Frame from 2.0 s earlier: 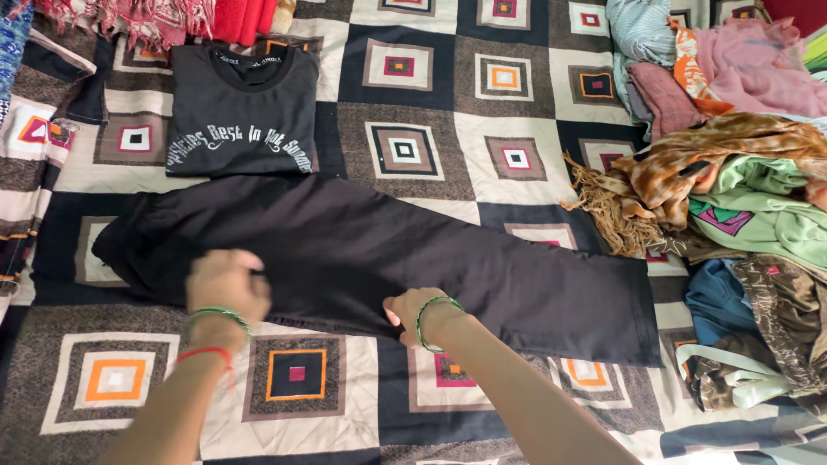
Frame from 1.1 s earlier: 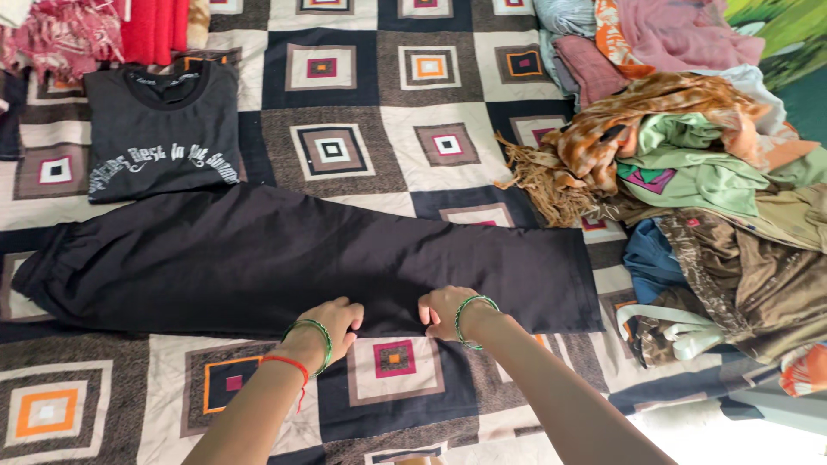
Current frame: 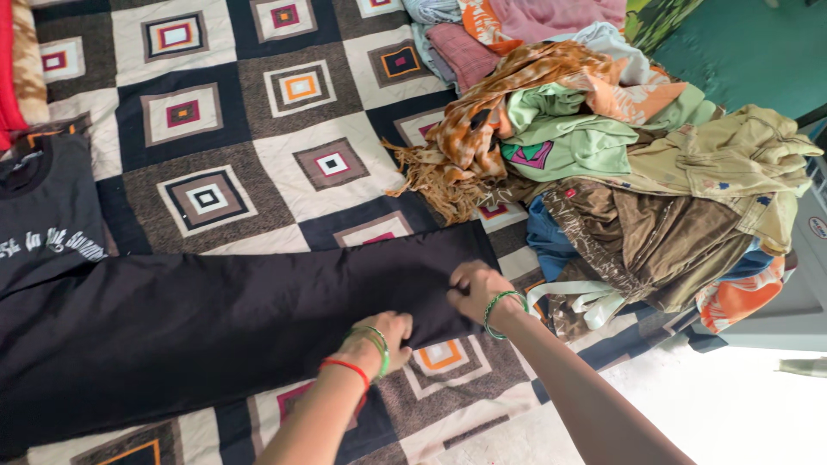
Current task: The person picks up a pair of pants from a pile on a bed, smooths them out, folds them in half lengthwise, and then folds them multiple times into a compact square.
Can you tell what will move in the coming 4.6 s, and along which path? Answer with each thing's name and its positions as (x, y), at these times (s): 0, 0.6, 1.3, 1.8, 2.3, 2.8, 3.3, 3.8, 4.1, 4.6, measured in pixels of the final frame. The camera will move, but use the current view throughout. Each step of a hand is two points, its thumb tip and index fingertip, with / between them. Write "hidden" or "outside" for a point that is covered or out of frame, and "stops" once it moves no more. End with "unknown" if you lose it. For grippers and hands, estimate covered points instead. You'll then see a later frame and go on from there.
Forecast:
black pants: (226, 329) (265, 329) (271, 319) (251, 328) (172, 334) (143, 337) (151, 336) (161, 338) (148, 343) (161, 331)
left hand: (408, 354)/(403, 336) (479, 344)/(480, 322) (485, 322)/(485, 313) (437, 298)/(420, 268) (324, 264)/(342, 273) (254, 273)/(281, 285) (261, 307)/(243, 296) (262, 337)/(253, 298) (370, 325)/(341, 318) (386, 344)/(368, 332)
right hand: (453, 297)/(455, 279) (463, 272)/(481, 266) (465, 273)/(495, 251) (455, 267)/(476, 257) (354, 283)/(366, 264) (271, 310)/(280, 288) (273, 292)/(267, 280) (382, 274)/(394, 254) (355, 277)/(379, 268) (363, 270)/(374, 262)

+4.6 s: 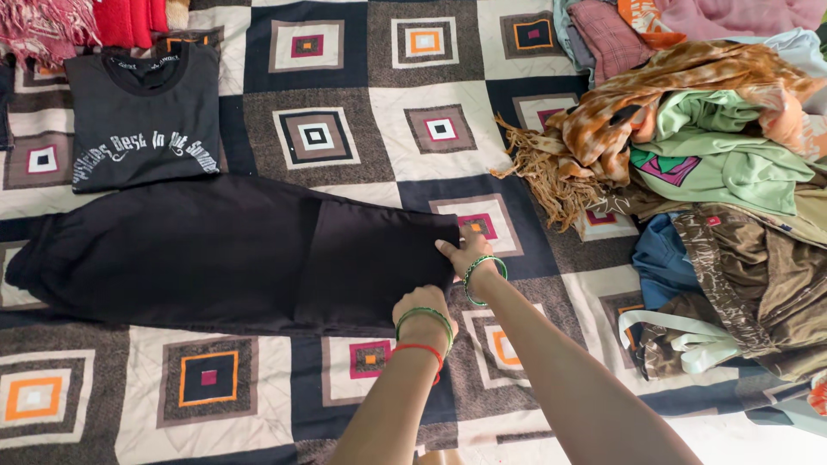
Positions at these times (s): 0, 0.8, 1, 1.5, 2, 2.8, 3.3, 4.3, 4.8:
black pants: (246, 256) (373, 278) (371, 279) (317, 281) (312, 283) (319, 277) (280, 269) (256, 258) (256, 258)
left hand: (448, 324)/(432, 308) (582, 329)/(562, 317) (569, 319)/(545, 315) (408, 277)/(409, 270) (270, 295)/(251, 295) (258, 300)/(219, 281) (213, 283)/(211, 274) (220, 275)/(175, 247) (323, 321)/(303, 270)
right hand: (438, 245)/(449, 240) (557, 247)/(561, 248) (548, 234)/(547, 228) (416, 189)/(419, 183) (279, 212)/(294, 185) (288, 254)/(264, 202) (255, 228)/(256, 187) (351, 224)/(360, 184) (360, 242)/(356, 208)

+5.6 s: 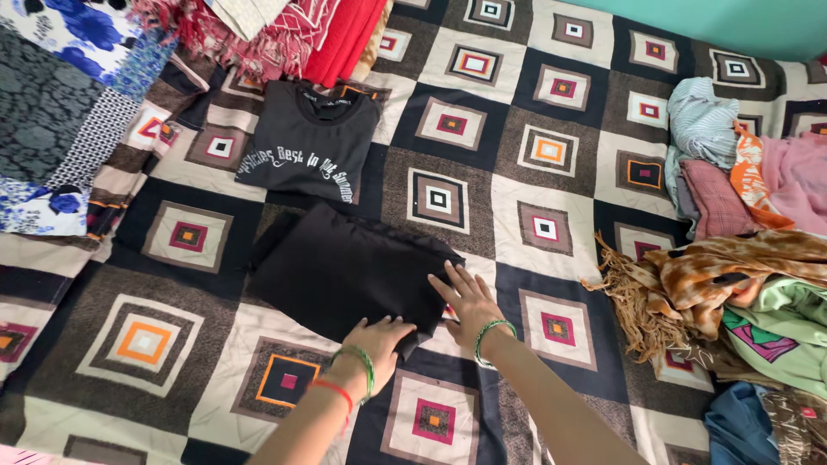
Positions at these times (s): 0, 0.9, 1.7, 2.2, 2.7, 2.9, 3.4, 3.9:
black pants: (355, 278) (446, 374) (431, 302) (431, 298) (428, 295) (430, 298) (439, 280) (440, 270)
left hand: (396, 351)/(413, 321) (376, 275)/(392, 279) (381, 270)/(351, 259) (387, 324)/(383, 337) (398, 339)/(375, 367) (408, 349)/(391, 365) (405, 232)/(411, 239) (403, 272)/(388, 301)
right hand: (450, 326)/(430, 273) (496, 311)/(497, 304) (480, 260)/(507, 229) (459, 319)/(476, 315) (428, 370)/(451, 321) (434, 442)/(418, 347) (492, 239)/(487, 217) (479, 229)/(476, 225)

